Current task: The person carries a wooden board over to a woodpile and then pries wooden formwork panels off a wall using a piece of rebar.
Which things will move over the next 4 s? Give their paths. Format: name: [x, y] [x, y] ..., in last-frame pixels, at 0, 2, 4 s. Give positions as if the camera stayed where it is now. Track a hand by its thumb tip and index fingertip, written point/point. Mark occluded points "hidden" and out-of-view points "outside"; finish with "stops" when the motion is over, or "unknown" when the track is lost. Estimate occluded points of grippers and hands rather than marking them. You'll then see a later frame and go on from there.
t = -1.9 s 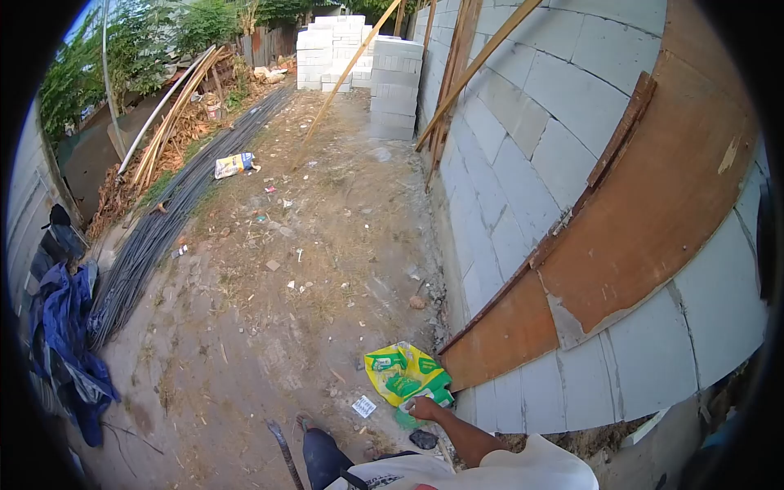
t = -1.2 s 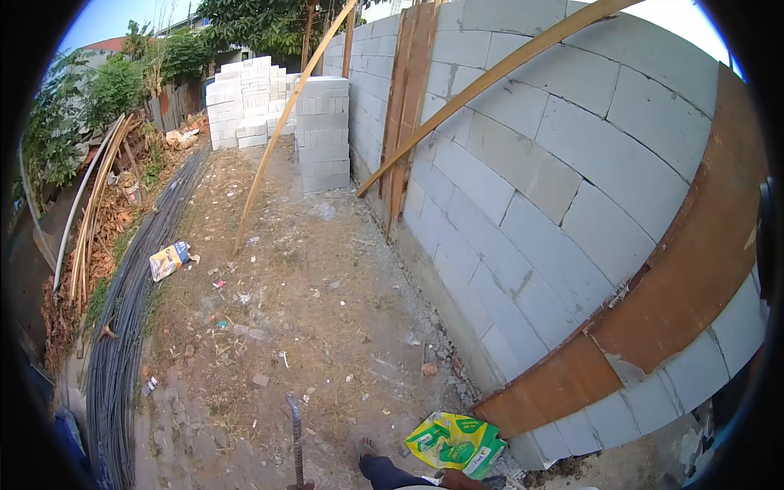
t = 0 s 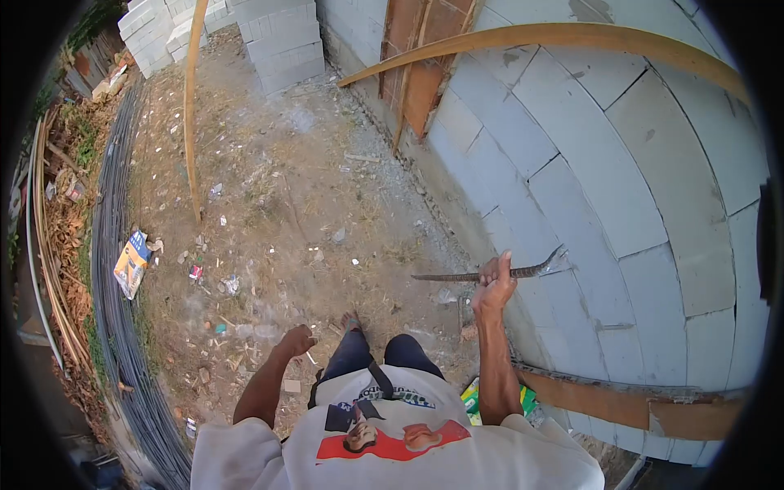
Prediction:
long pale wooden board: [191, 98] [191, 98] [114, 6]
left hand: [316, 342]/[308, 336] [167, 122]/[179, 121] [87, 241]/[92, 238]
right hand: [508, 250]/[499, 275] outside [50, 131]/[54, 122]

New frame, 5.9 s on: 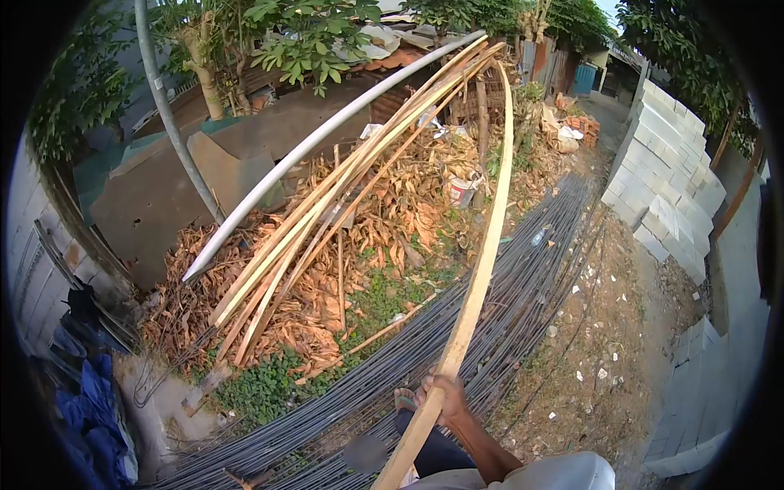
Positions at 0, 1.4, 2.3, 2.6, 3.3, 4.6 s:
long pale wooden board: [483, 269] [381, 108] hidden hidden hidden hidden
left hand: [303, 489]/[296, 487] [277, 197]/[271, 190] [413, 357]/[420, 347] [398, 357]/[401, 353] [569, 468]/[568, 463] unknown
right hand: [433, 378]/[433, 371] [391, 321]/[403, 326] outside outside outside unknown

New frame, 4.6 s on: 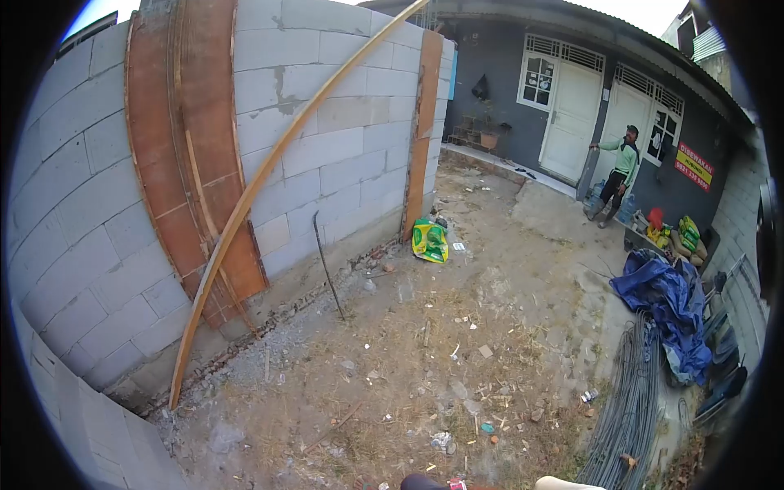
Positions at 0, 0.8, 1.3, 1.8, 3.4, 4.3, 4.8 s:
long orange-brown wooden board: [263, 171] [263, 171] [263, 171] [314, 124] [301, 219] [184, 151] hidden
left hand: [295, 481]/[291, 482] [274, 375]/[271, 381] [250, 208]/[238, 198] [269, 166]/[261, 161] [302, 225]/[287, 224] [270, 154]/[222, 179] unknown
right hand: [434, 484]/[434, 483] [374, 302]/[376, 303] [310, 129]/[316, 131] [307, 98]/[307, 103] [381, 113]/[380, 114] [360, 28]/outside unknown

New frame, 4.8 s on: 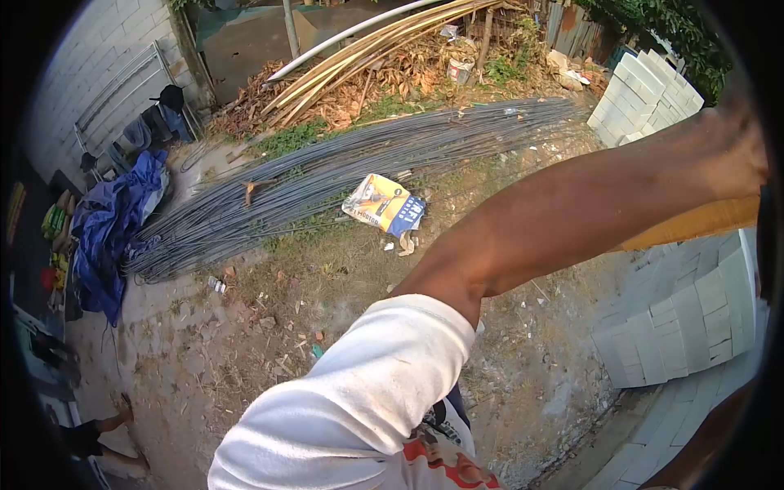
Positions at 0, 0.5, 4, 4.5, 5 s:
long orange-brown wooden board: [698, 222] [487, 22] hidden hidden [347, 37]
left hand: [751, 183]/[699, 132] [482, 19]/[479, 32] unknown

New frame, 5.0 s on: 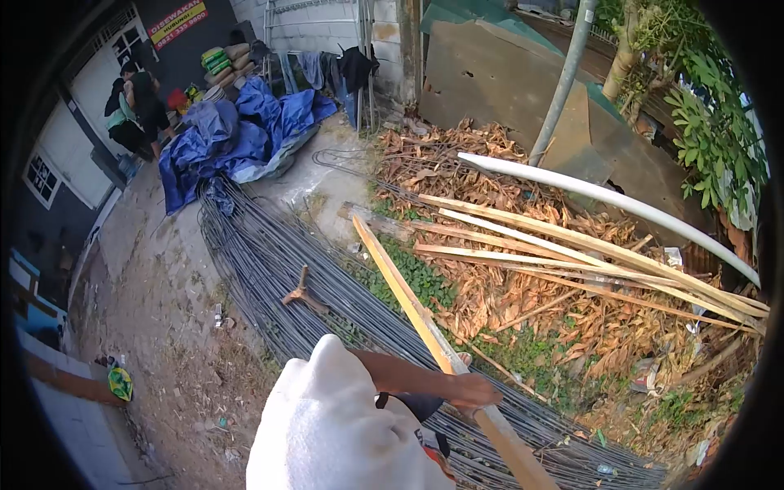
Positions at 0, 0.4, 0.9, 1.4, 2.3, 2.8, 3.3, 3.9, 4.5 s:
long orange-brown wooden board: [478, 402] [527, 314] [670, 294] [677, 272] [579, 230] [579, 230] hidden hidden hidden
left hand: [475, 400]/[491, 388] [504, 315]/[514, 304] [544, 269]/[550, 259] [597, 256]/[600, 247] [569, 298]/[565, 293] [468, 409]/[460, 420] [456, 408]/[474, 412] [315, 427]/[319, 428] [317, 440]/[325, 441]
right hand: [659, 476]/[654, 475] [700, 337]/[695, 338] [702, 269]/[704, 275] [693, 261]/[692, 265] [616, 253]/[615, 251] [537, 313]/[534, 307] [454, 340]/[455, 335] [388, 324]/[388, 320] [218, 351]/[215, 348]

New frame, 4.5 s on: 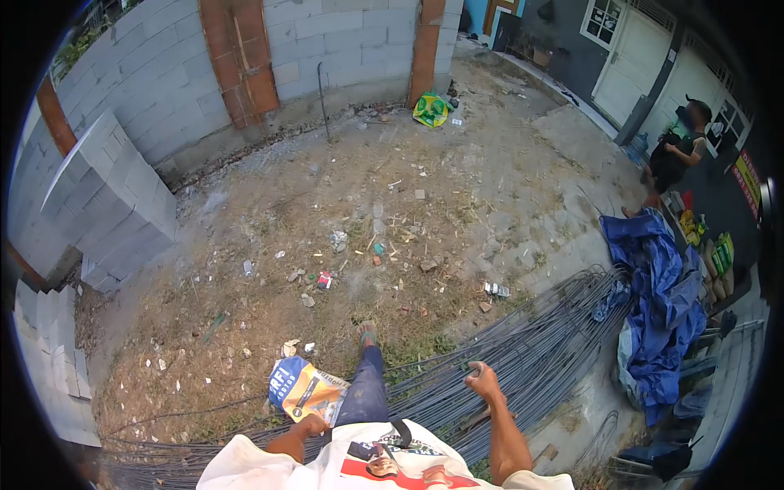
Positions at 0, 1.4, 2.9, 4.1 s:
rebar crowbar with hooked end: [323, 103] [323, 103] [324, 100] [285, 59]
left hand: [329, 428]/[326, 429] [308, 186]/[306, 193] [295, 101]/[294, 104] [282, 67]/[282, 71]
right hand: [466, 381]/[471, 368] [370, 146]/[371, 146] [316, 80]/[319, 81] [271, 27]/[271, 32]

